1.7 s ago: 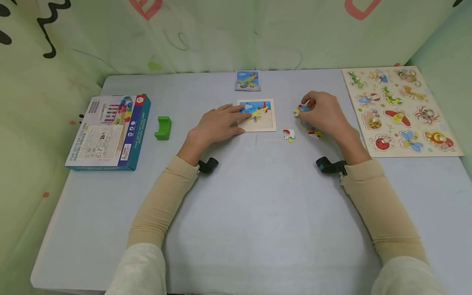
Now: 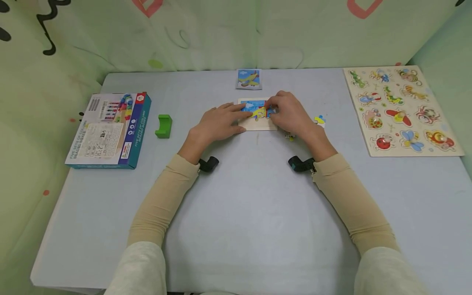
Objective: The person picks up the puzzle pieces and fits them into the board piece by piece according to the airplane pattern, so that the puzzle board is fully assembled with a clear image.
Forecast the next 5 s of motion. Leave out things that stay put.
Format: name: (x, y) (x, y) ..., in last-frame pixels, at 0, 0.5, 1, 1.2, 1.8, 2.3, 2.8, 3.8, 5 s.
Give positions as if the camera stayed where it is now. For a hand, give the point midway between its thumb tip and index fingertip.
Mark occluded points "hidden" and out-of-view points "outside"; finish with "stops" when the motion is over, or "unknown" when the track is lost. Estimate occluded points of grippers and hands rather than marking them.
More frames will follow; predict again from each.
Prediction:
right hand: (276, 112) (273, 114) (272, 114) (271, 114) (270, 113) (272, 114) (273, 113) (288, 118) (292, 139)

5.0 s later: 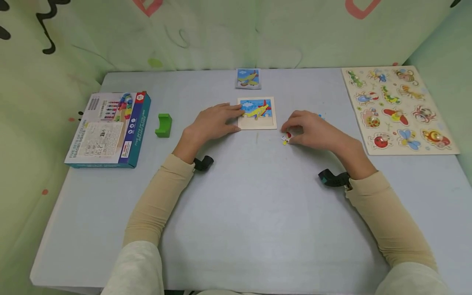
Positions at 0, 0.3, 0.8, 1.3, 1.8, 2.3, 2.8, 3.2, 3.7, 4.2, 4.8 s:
white puzzle piece with red patch: (286, 138) (287, 139) (286, 141) (285, 139) (281, 132) (259, 118) (250, 117) (249, 121) (246, 124) stops
right hand: (291, 138) (294, 138) (292, 138) (294, 140) (286, 133) (264, 122) (257, 119) (259, 121) (256, 125) (255, 122) (254, 122)

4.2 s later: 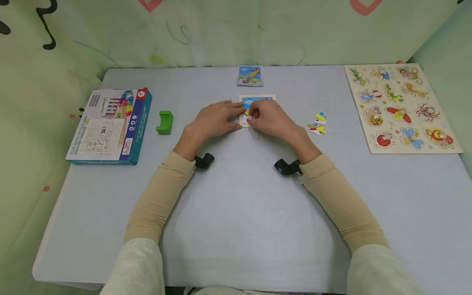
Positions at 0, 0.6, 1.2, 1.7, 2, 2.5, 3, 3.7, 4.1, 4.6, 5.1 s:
yellow, red and white puzzle piece: (317, 129) (317, 129) (317, 129) (317, 129) (317, 129) (317, 129) (317, 128) (316, 128) (313, 130) (311, 128) (300, 124)
right hand: (257, 120) (256, 119) (261, 120) (267, 118) (286, 111) (320, 119) (323, 131) (322, 129) (318, 132) (316, 131) (307, 127)

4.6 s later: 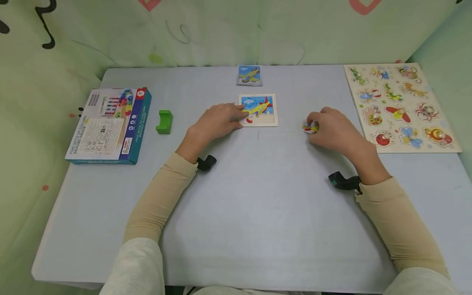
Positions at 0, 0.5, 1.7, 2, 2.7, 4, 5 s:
yellow, red and white puzzle piece: (310, 128) (300, 123) (274, 118) (269, 117) (258, 118) stops
right hand: (316, 131) (306, 126) (281, 122) (278, 119) (265, 121) (265, 122) (322, 118)

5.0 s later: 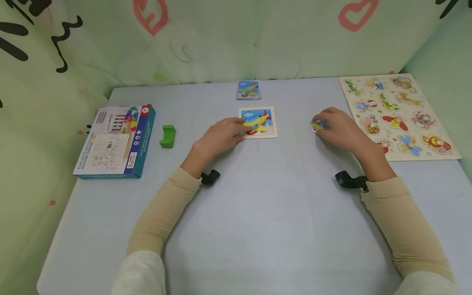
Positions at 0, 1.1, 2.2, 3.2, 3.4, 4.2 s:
white and yellow puzzle piece with blue tab: (318, 126) (315, 128) (314, 127) (271, 129) (268, 130) (267, 130)
right hand: (319, 128) (319, 130) (318, 129) (279, 132) (276, 133) (272, 131)

